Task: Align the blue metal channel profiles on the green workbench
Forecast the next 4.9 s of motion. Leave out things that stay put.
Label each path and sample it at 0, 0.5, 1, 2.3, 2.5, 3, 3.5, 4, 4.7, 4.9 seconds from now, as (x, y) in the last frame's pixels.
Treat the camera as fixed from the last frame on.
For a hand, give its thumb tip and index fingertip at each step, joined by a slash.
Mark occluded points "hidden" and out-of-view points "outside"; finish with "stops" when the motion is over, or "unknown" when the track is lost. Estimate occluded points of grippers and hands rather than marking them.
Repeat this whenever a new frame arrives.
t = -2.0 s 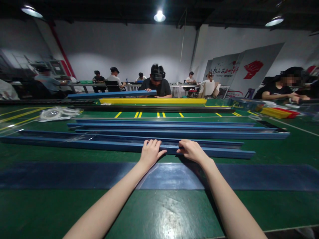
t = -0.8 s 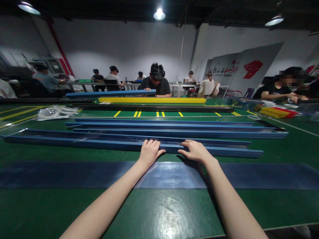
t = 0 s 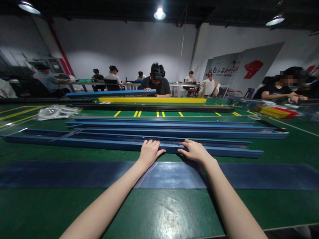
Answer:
long blue metal channel profile: (132, 144) (132, 144) (132, 144) (132, 144) (132, 144) (131, 144) (142, 145) stops
right hand: (179, 150)/(179, 144) (179, 149)/(178, 144) (179, 149)/(178, 144) (178, 149)/(178, 147) (176, 149)/(178, 148) (175, 148)/(177, 148) (187, 148)/(188, 149) (184, 150)/(187, 148) (174, 150)/(177, 148) (174, 150)/(177, 148)

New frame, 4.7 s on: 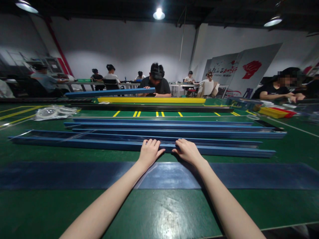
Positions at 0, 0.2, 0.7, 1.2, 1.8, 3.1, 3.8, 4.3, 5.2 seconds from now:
long blue metal channel profile: (142, 145) (142, 145) (142, 145) (142, 145) (151, 146) stops
right hand: (174, 150)/(177, 148) (174, 150)/(177, 148) (174, 150)/(177, 149) (175, 149)/(178, 149) (181, 150)/(185, 149) (178, 148)/(183, 150) stops

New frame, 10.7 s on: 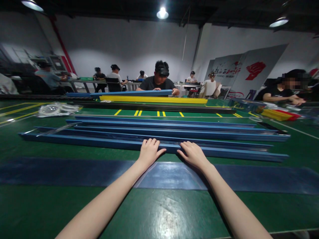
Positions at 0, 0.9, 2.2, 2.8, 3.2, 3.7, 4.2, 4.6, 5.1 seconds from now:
long blue metal channel profile: (152, 145) (152, 145) (156, 145) (170, 146) stops

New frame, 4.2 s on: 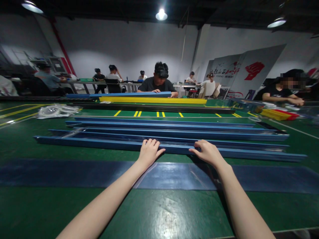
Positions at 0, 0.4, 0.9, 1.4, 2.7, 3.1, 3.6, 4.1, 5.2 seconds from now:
long blue metal channel profile: (168, 146) (168, 146) (169, 146) (168, 146) (176, 147) (175, 147) (173, 147) (170, 147) (174, 147)
right hand: (190, 149)/(195, 150) (190, 148)/(196, 151) (190, 149)/(196, 151) (178, 149)/(181, 149) (188, 149)/(191, 151) stops

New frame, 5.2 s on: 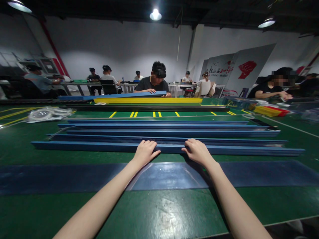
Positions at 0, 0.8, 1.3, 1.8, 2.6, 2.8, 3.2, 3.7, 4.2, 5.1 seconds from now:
right hand: (183, 148)/(186, 149) (183, 148)/(186, 149) (183, 148)/(186, 149) (183, 148)/(186, 149) (183, 148)/(186, 149) (183, 148)/(186, 149) (183, 148)/(186, 149) (182, 148)/(186, 149) (180, 147)/(186, 149) (177, 147)/(176, 149)

